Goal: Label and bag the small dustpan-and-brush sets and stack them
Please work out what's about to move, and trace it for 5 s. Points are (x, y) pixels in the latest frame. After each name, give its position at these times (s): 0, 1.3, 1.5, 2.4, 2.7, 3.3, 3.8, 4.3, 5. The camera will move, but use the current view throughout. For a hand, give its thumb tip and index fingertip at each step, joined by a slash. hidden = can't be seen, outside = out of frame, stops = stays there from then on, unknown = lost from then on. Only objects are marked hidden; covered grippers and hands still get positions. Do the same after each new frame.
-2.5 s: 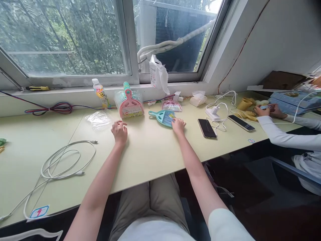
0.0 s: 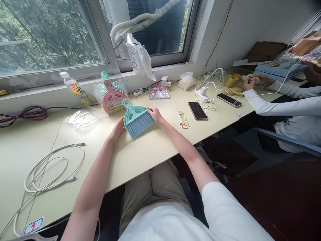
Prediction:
teal dustpan: (137, 121) (126, 128) (131, 133) (149, 134) (149, 134) (148, 136) (149, 134) (151, 131) (141, 126)
teal hand brush: (137, 121) (158, 122) (159, 119) (151, 132) (150, 132) (149, 134) (150, 133) (152, 129) (140, 127)
colorful label card: (183, 120) (183, 120) (183, 120) (183, 120) (183, 120) (183, 120) (183, 120) (183, 120) (173, 119)
left hand: (124, 118)/(128, 117) (115, 120)/(117, 122) (115, 122)/(116, 123) (135, 125)/(135, 130) (129, 127)/(132, 121) (129, 127)/(134, 122) (130, 127)/(135, 125) (133, 128)/(137, 128) (134, 121)/(136, 120)
right hand: (148, 109)/(144, 108) (155, 115)/(158, 115) (155, 114)/(160, 114) (144, 123)/(145, 122) (141, 125)/(143, 123) (140, 130)/(142, 128) (140, 129)/(142, 127) (142, 129)/(143, 127) (139, 117)/(138, 118)

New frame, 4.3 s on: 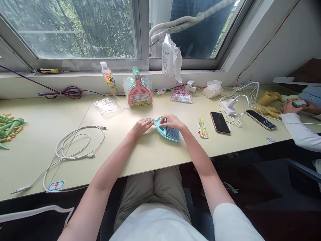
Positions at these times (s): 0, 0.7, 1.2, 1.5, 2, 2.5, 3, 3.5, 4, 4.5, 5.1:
teal dustpan: (166, 131) (158, 123) (148, 116) (148, 117) (147, 114) (148, 116) (152, 118) (150, 114) (153, 113) (153, 115) (152, 116)
teal hand brush: (168, 129) (156, 124) (148, 115) (148, 116) (147, 114) (148, 115) (151, 116) (149, 112) (152, 111) (152, 114) (150, 115)
colorful label card: (202, 129) (192, 125) (185, 122) (180, 121) (183, 125) (179, 127) (158, 123) (155, 118) (157, 116) (157, 118) (156, 118)
clear plastic bag: (108, 106) (108, 106) (108, 106) (108, 106) (108, 106) (108, 106) (108, 106) (108, 106) (108, 106) (106, 115) (103, 114)
left hand: (151, 123)/(154, 125) (154, 117)/(156, 116) (145, 114)/(142, 111) (145, 114)/(142, 111) (147, 117)/(143, 111) (146, 117)/(144, 110) (152, 121)/(151, 113) (151, 121)/(148, 112) (136, 111)/(138, 112) (114, 112)/(112, 111) (112, 118)/(116, 116)
right hand: (159, 126)/(161, 125) (160, 114)/(157, 115) unknown

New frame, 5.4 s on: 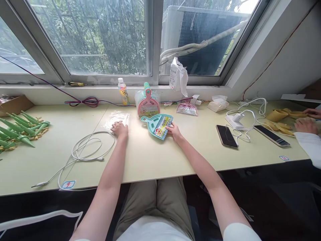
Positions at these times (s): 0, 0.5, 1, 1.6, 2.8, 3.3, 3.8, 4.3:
teal dustpan: (159, 125) (159, 125) (158, 125) (159, 121) (160, 117) (157, 123) (157, 127) (154, 131)
teal hand brush: (157, 124) (158, 124) (157, 124) (158, 119) (160, 116) (156, 122) (156, 126) (153, 130)
colorful label card: (162, 127) (163, 127) (163, 127) (164, 124) (163, 122) (162, 126) (163, 128) (158, 132)
clear plastic bag: (115, 121) (114, 122) (115, 122) (126, 108) (143, 106) (140, 123) (133, 133) (133, 132)
left hand: (125, 124)/(123, 122) (122, 125)/(125, 124) (124, 125)/(126, 124) (129, 122)/(132, 113) (142, 121)/(134, 113) (140, 118)/(135, 110) (145, 121)/(145, 115) (149, 121)/(149, 113)
right hand: (165, 127)/(167, 123) (165, 127)/(167, 123) (164, 127)/(167, 123) (167, 123)/(168, 120) (166, 122)/(169, 120) (163, 125)/(166, 121) (164, 127)/(165, 121) (158, 131)/(160, 127)

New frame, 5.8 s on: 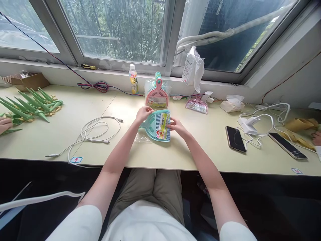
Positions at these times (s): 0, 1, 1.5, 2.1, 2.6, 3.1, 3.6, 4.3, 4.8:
teal dustpan: (156, 125) (157, 125) (162, 119) (177, 104) (175, 105) (174, 108) (172, 106) (176, 104) (176, 105)
teal hand brush: (156, 125) (156, 125) (161, 118) (177, 103) (176, 104) (174, 107) (172, 105) (176, 103) (176, 103)
colorful label card: (163, 126) (163, 126) (165, 121) (179, 110) (178, 113) (175, 116) (173, 113) (178, 111) (177, 112)
clear plastic bag: (145, 133) (144, 136) (159, 114) (177, 100) (176, 103) (174, 108) (172, 106) (176, 105) (176, 105)
left hand: (153, 110)/(152, 112) (151, 114)/(151, 116) (173, 99)/(176, 95) (171, 103)/(171, 100) (173, 113)/(172, 109) (171, 117)/(172, 112) (169, 114)/(169, 109) (171, 114)/(170, 111) (172, 114)/(170, 111)
right hand: (165, 125)/(164, 119) (165, 126)/(164, 119) (167, 120)/(168, 116) (180, 112)/(183, 110) (179, 114)/(182, 112) (185, 112)/(183, 115) (176, 115)/(179, 112) (181, 115)/(184, 112) (180, 115)/(183, 113)

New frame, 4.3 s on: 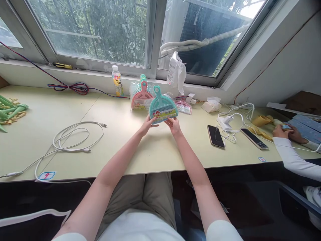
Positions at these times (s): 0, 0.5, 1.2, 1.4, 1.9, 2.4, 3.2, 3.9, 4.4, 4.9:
teal dustpan: (162, 107) (162, 108) (157, 107) (153, 107) (158, 112) (159, 112) (163, 111) (158, 111) (156, 112) (144, 103)
teal hand brush: (162, 106) (162, 106) (157, 106) (153, 106) (158, 111) (159, 111) (163, 109) (158, 110) (156, 111) (144, 102)
colorful label card: (164, 114) (163, 114) (160, 113) (156, 112) (160, 116) (161, 117) (164, 117) (158, 118) (154, 118) (141, 108)
clear plastic bag: (162, 108) (162, 108) (157, 108) (153, 108) (158, 113) (159, 113) (163, 111) (158, 112) (156, 113) (143, 104)
left hand: (157, 117)/(157, 114) (158, 117)/(157, 114) (154, 116)/(152, 113) (149, 116)/(148, 113) (153, 120)/(154, 118) (155, 120)/(155, 118) (161, 122)/(159, 117) (148, 117)/(148, 113) (144, 118)/(146, 115) (133, 110)/(134, 108)
right hand: (168, 117)/(170, 114) (166, 118)/(169, 115) (168, 117)/(167, 120) (171, 119)/(174, 112) (174, 114)/(172, 115) (174, 115)/(176, 111) (174, 116)/(173, 116) (170, 117)/(169, 115) (164, 121)/(165, 120) (154, 111)/(154, 110)

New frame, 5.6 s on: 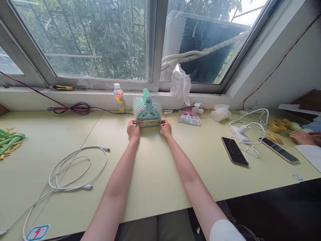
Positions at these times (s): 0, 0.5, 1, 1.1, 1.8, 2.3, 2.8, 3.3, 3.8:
pink dustpan and brush set: (189, 118) (189, 118) (189, 118) (189, 118) (193, 126) (161, 134) (157, 139) (155, 134) (158, 132)
left hand: (139, 124)/(137, 122) (139, 124)/(136, 122) (134, 121)/(129, 118) (131, 121)/(127, 118) (129, 124)/(127, 119) (149, 134)/(142, 127) (151, 139)/(153, 136) (147, 138)/(150, 132) (148, 139)/(152, 132)
right hand: (159, 123)/(161, 123) (160, 123)/(162, 121) (186, 120)/(188, 119) (198, 122)/(201, 122) (209, 133)/(208, 131) (179, 135)/(180, 137) (164, 145)/(163, 149) (165, 140)/(167, 141) (172, 138)/(172, 134)

